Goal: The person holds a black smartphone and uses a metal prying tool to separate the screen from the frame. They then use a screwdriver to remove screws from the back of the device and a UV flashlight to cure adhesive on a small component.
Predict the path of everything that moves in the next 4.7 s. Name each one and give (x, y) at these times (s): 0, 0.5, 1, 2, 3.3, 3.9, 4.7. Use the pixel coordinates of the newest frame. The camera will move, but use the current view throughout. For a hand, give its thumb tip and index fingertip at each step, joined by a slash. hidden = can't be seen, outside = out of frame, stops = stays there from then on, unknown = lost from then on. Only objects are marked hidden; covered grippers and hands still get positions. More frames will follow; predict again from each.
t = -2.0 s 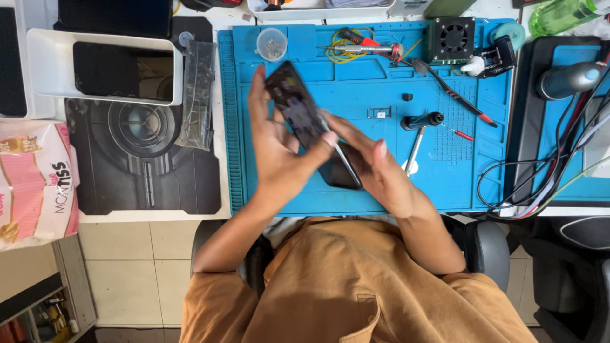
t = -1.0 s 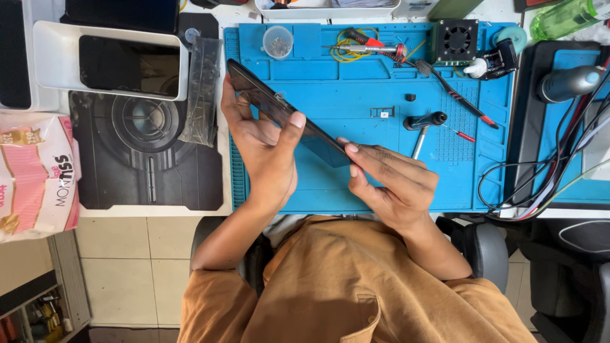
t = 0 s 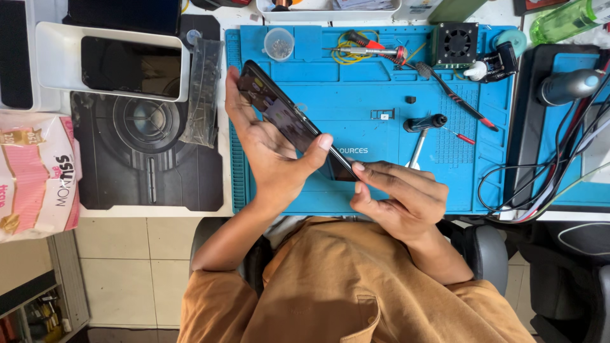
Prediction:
black smartphone: (295, 119) (307, 132) (308, 129) (342, 126) (346, 123) (334, 128) (342, 130)
left hand: (328, 136)/(231, 73) (340, 149)/(248, 74) (350, 151)/(249, 78) (346, 198)/(276, 78) (362, 194)/(293, 76) (369, 173)/(293, 81) (363, 182)/(305, 83)
right hand: (356, 178)/(364, 164) (364, 183)/(359, 163) (358, 190)/(356, 151) (380, 157)/(382, 115) (379, 158)/(387, 120) (363, 162)/(371, 133) (368, 157)/(377, 131)

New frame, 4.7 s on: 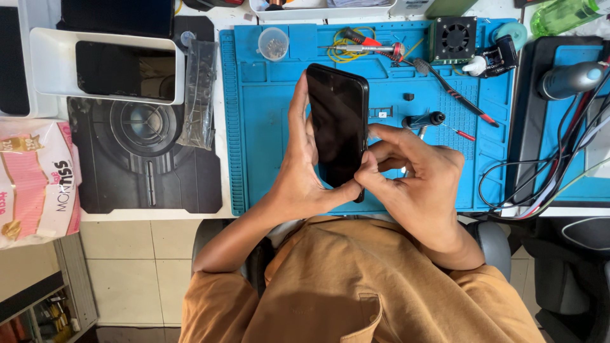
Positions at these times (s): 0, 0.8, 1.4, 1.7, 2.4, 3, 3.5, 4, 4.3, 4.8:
black smartphone: (338, 129) (343, 130) (347, 133) (356, 139) (347, 136) (355, 144) (342, 137) (337, 137) (339, 136) (345, 140)
black UV flashlight: (422, 120) (422, 120) (422, 120) (422, 120) (422, 120) (422, 120) (422, 120) (422, 120) (422, 120) (431, 150)
left hand: (360, 181)/(300, 83) (366, 180)/(302, 86) (367, 180)/(308, 86) (376, 190)/(318, 94) (370, 183)/(308, 88) (375, 196)/(321, 87) (369, 187)/(307, 87) (366, 182)/(305, 88) (365, 182)/(304, 88) (368, 186)/(307, 87)
right hand: (364, 156)/(373, 129) (375, 148)/(388, 114) (379, 139)/(391, 90) (390, 129)/(390, 107) (376, 147)/(388, 98) (388, 142)/(386, 109) (374, 157)/(382, 95) (366, 167)/(376, 102) (366, 165)/(380, 95) (379, 139)/(378, 94)

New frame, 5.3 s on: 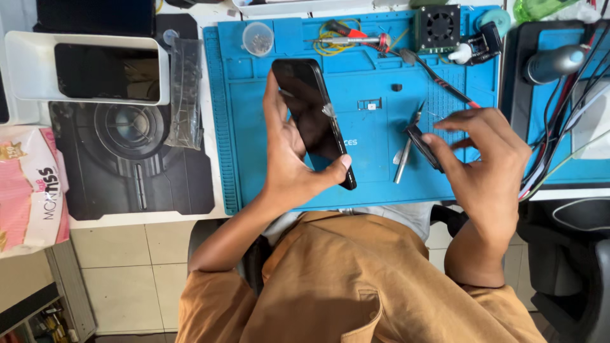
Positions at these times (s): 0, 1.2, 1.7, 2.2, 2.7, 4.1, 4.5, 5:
black smartphone: (313, 119) (310, 124) (306, 123) (313, 129) (310, 130) (303, 130) (296, 127) (296, 125)
black UV flashlight: (425, 149) (411, 103) (418, 90) stops
thin metal prying pick: (398, 158) (398, 158) (398, 158) (396, 154) (412, 153) (344, 131) (342, 130) (339, 123)
silver craft knife: (407, 148) (407, 148) (416, 150) (415, 119) stops
left hand: (347, 159)/(274, 76) (344, 158)/(270, 81) (348, 163)/(262, 86) (352, 172)/(267, 87) (354, 173)/(264, 89) (356, 151)/(250, 103) (353, 151)/(241, 105) (353, 150)/(243, 106)
right hand: (419, 130)/(435, 118) (405, 113)/(406, 77) (405, 171)/(404, 150) (401, 159)/(401, 147) (402, 163)/(400, 150) (345, 131)/(362, 135) (334, 125)/(354, 138) (329, 116)/(346, 131)

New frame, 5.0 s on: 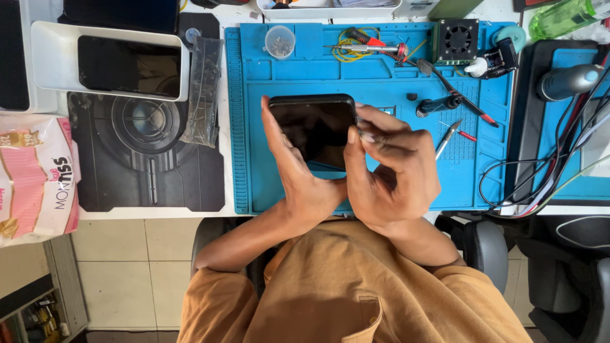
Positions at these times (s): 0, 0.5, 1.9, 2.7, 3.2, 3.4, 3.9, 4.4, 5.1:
black smartphone: (315, 131) (313, 128) (327, 140) (336, 142) (341, 138) (341, 138) (339, 133) (329, 131) (336, 130)
thin metal prying pick: (365, 134) (366, 118) (376, 118) (375, 145) hidden hidden hidden hidden (375, 143)
left hand: (368, 159)/(265, 110) (368, 156)/(265, 106) (367, 163)/(279, 103) (351, 190)/(306, 84) (364, 195)/(306, 89) (366, 191)/(305, 90) (365, 183)/(294, 89) (373, 166)/(285, 91) (367, 178)/(299, 85)
right hand: (351, 126)/(368, 142) (356, 114)/(373, 127) (376, 111)/(396, 115) (384, 163)/(381, 144) (367, 159)/(373, 138) (372, 157)/(376, 142) (370, 146)/(376, 139) (368, 137)/(375, 133) (378, 136)/(389, 138)

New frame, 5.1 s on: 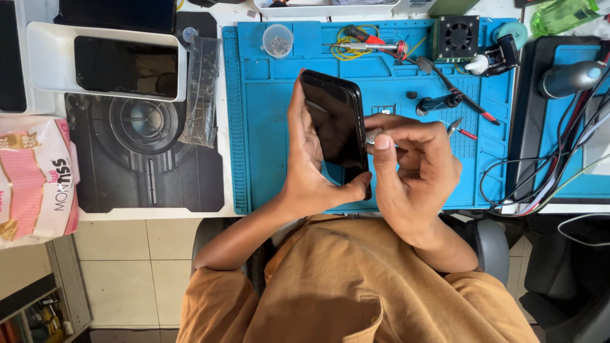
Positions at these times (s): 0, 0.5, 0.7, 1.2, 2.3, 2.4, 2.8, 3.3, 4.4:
black smartphone: (336, 129) (344, 134) (346, 135) (347, 137) (352, 140) (352, 140) (356, 144) (365, 151) (349, 140)
left hand: (368, 177)/(299, 82) (365, 186)/(314, 84) (366, 187)/(316, 85) (368, 189)/(318, 86) (365, 192)/(324, 88) (365, 192)/(324, 88) (367, 195)/(329, 91) (374, 201)/(342, 97) (370, 187)/(315, 92)
right hand: (379, 135)/(390, 137) (375, 152)/(389, 146) (381, 143)/(396, 137) (377, 145)/(386, 138) (380, 137)/(389, 131) (378, 136)/(388, 128) (380, 137)/(386, 126) (412, 126)/(415, 101) (379, 162)/(384, 130)

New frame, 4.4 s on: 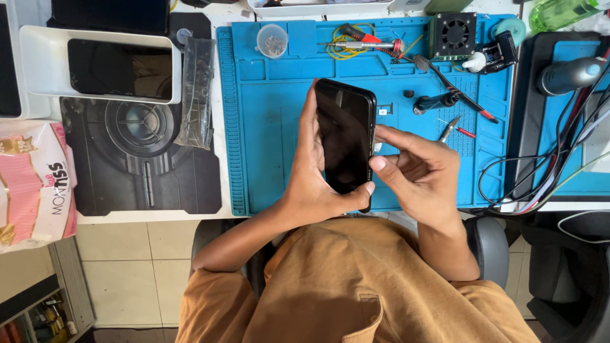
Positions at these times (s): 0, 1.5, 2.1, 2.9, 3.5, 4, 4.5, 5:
black smartphone: (345, 139) (313, 118) (339, 124) (335, 129) (322, 98) stops
black phone back cover: hidden (388, 151) (387, 155) (366, 209) (343, 174) (354, 184) (351, 186) (347, 191)
left hand: (367, 186)/(310, 92) (333, 155)/(284, 65) (340, 169)/(316, 89) (323, 165)/(314, 105) (310, 185)/(317, 84) (357, 233)/(347, 133) (364, 237)/(352, 135) (343, 210)/(342, 119)
right hand: (376, 161)/(381, 129) (421, 134)/(400, 114) (426, 147)/(408, 126) (423, 214)/(417, 185) (369, 156)/(352, 140) (361, 155)/(355, 149) (356, 157)/(357, 153) (360, 169)/(352, 155)

